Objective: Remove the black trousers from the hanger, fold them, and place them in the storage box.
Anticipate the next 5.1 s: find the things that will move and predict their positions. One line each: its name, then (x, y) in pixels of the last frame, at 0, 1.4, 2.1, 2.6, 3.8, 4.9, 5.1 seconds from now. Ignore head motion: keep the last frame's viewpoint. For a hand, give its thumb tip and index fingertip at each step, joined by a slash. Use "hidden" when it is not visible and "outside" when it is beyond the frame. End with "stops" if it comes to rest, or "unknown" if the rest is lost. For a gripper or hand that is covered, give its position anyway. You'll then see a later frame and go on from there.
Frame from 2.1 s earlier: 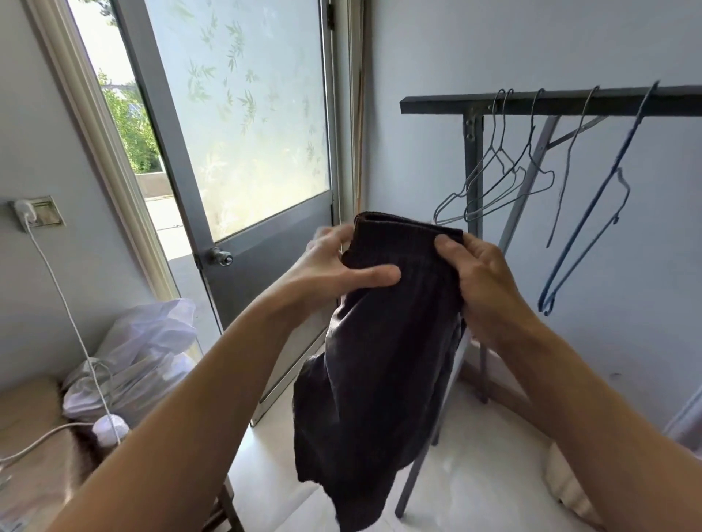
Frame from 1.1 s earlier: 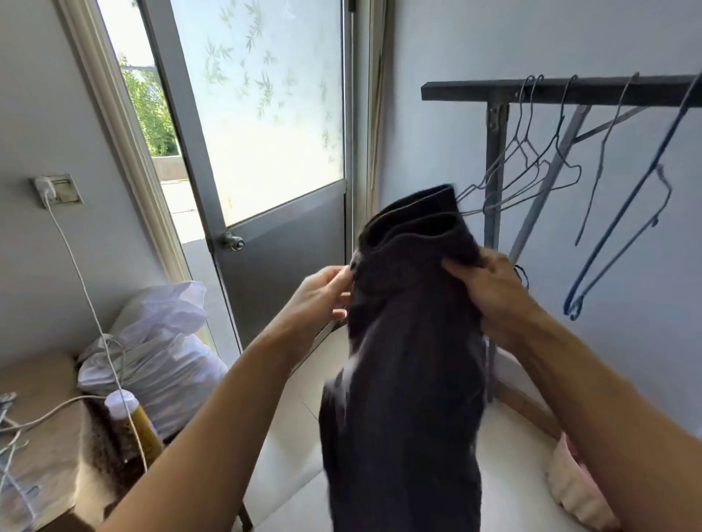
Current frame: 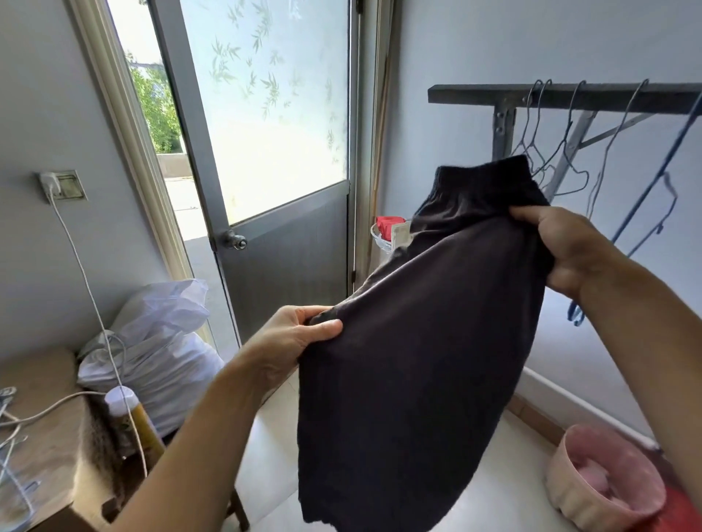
black trousers: (422, 346) (392, 392) (391, 379) (392, 364) (393, 378) (388, 362) (376, 371)
left hand: (344, 330)/(350, 321) (318, 273)/(320, 272) (322, 268)/(329, 254) (320, 286)/(322, 264) (298, 263)/(305, 263) (327, 314)/(341, 314) (321, 308)/(335, 306)
right hand: (500, 211)/(484, 215) (469, 292)/(474, 276) (464, 294)/(457, 277) (464, 291)/(459, 281) (470, 253)/(469, 263) (495, 203)/(470, 214) (487, 263)/(430, 278)

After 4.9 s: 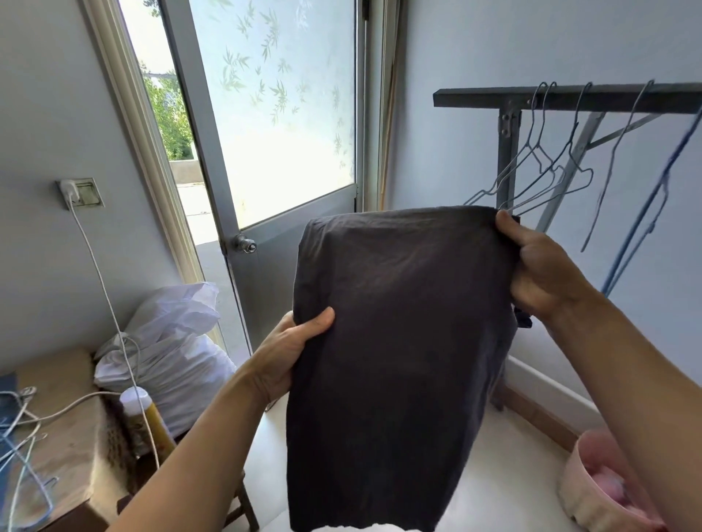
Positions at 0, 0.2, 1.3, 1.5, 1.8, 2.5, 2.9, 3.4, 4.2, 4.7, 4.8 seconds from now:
black trousers: (395, 362) (383, 370) (414, 372) (417, 371) (409, 358) (390, 390) (414, 368) (397, 392) (415, 482) outside outside
left hand: (335, 314)/(349, 315) (329, 309)/(342, 307) (355, 333)/(345, 283) (342, 322)/(349, 292) (335, 294)/(338, 290) (391, 282)/(395, 280) (416, 334)/(415, 300) (354, 325)/(366, 353) (386, 431)/(375, 438) outside outside
right hand: (500, 205)/(475, 215) (492, 263)/(436, 279) (472, 297)/(500, 257) (473, 289)/(501, 251) (477, 282)/(510, 253) (400, 354)/(407, 338) (424, 303)/(429, 337) (439, 334)/(417, 350) (439, 425)/(431, 440) outside outside

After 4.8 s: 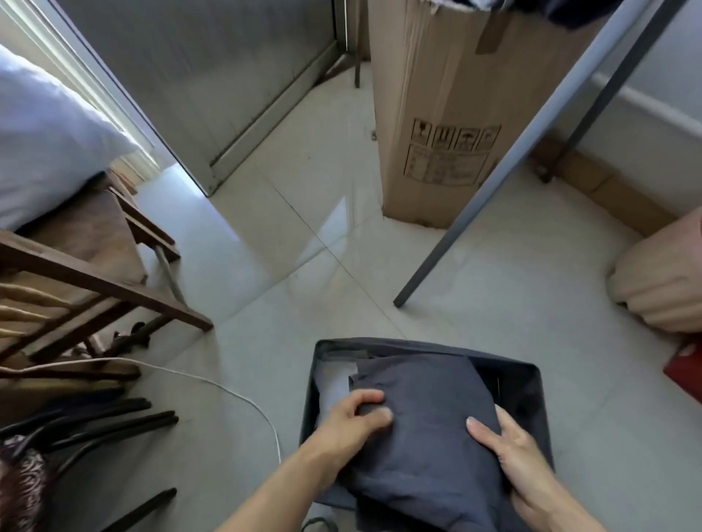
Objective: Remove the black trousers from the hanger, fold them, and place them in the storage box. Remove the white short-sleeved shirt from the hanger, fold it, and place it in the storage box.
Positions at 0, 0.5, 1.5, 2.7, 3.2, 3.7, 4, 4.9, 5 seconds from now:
black trousers: (426, 439) (430, 431) (426, 412) hidden hidden hidden hidden hidden hidden
left hand: (387, 418)/(389, 399) (391, 437)/(401, 397) (421, 418)/(419, 408) unknown

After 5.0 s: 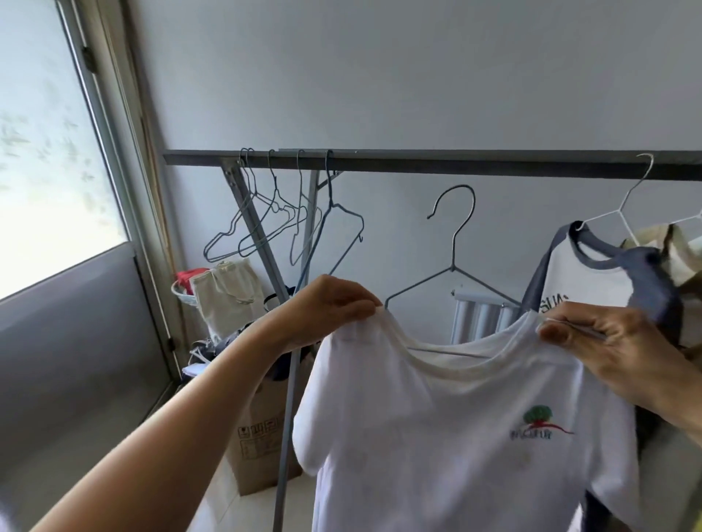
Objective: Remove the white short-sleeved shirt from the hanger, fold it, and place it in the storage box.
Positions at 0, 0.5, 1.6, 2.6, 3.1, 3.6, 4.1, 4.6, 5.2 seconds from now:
white short-sleeved shirt: (455, 439) (463, 459) (458, 466) (368, 418) (292, 426) (286, 402) (297, 395) (297, 406) (344, 431)
thin white wire hanger: (454, 305) (431, 333) (417, 358) (365, 270) (366, 311) (409, 201) (387, 200) (372, 231) (372, 231)
left hand: (371, 308)/(382, 307) (344, 343)/(348, 346) (328, 340)/(331, 346) (293, 262)/(280, 296) (320, 288)/(308, 309) (297, 277)/(294, 292) (299, 260)/(300, 269) (305, 265)/(309, 274) (318, 318)/(292, 315)
right hand: (532, 326)/(538, 338) (530, 343)/(528, 352) (531, 377)/(513, 381) (514, 316)/(533, 342) (463, 277)/(462, 298) (459, 187)/(462, 198) (397, 228)/(396, 227) (320, 297)/(305, 288) (332, 286)/(326, 299)

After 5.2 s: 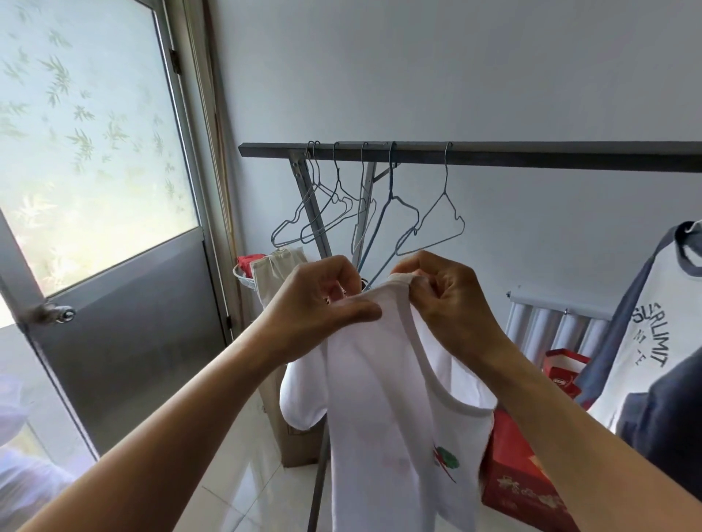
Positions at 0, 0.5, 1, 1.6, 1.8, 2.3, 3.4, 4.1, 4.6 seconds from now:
white short-sleeved shirt: (393, 417) (428, 424) (390, 417) (351, 417) (359, 413) (403, 402) (399, 478) (397, 483) (384, 437)
left hand: (385, 303)/(360, 298) (395, 311)/(393, 305) (389, 294)/(390, 299) (350, 295)/(347, 300) (332, 288)/(334, 300) (308, 268)/(302, 292) (399, 351)/(397, 370) (374, 330)/(383, 335) (423, 326)/(391, 333)
right hand: (398, 274)/(392, 286) (404, 281)/(393, 292) (399, 295)/(395, 305) (469, 362)/(461, 364) (473, 340)/(479, 350) (482, 316)/(484, 330) (399, 347)/(397, 367) (388, 351)/(387, 364) (411, 331)/(409, 336)

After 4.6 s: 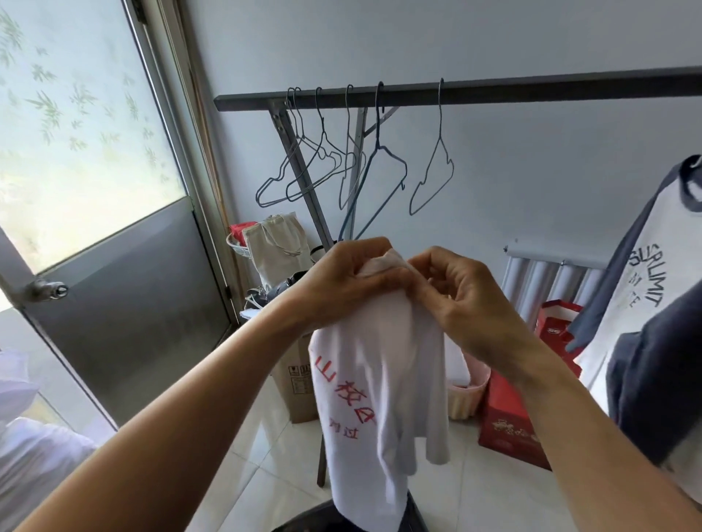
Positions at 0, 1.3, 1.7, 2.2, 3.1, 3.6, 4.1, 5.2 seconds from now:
white short-sleeved shirt: (375, 384) (359, 336) (386, 325) (363, 346) (395, 369) (394, 357) (403, 392) (414, 320)
left hand: (413, 273)/(380, 283) (368, 215)/(355, 230) (379, 186)/(362, 229) (390, 167)/(382, 215) (335, 234)/(398, 286) (364, 285)/(369, 267) (364, 306)/(378, 296) (370, 291)/(382, 294)
right hand: (399, 278)/(398, 284) (473, 290)/(466, 298) (492, 264)/(486, 259) (436, 235)/(423, 259) (435, 260)/(418, 263) (428, 300)/(438, 254) (428, 310)/(422, 282) (495, 246)/(434, 255)

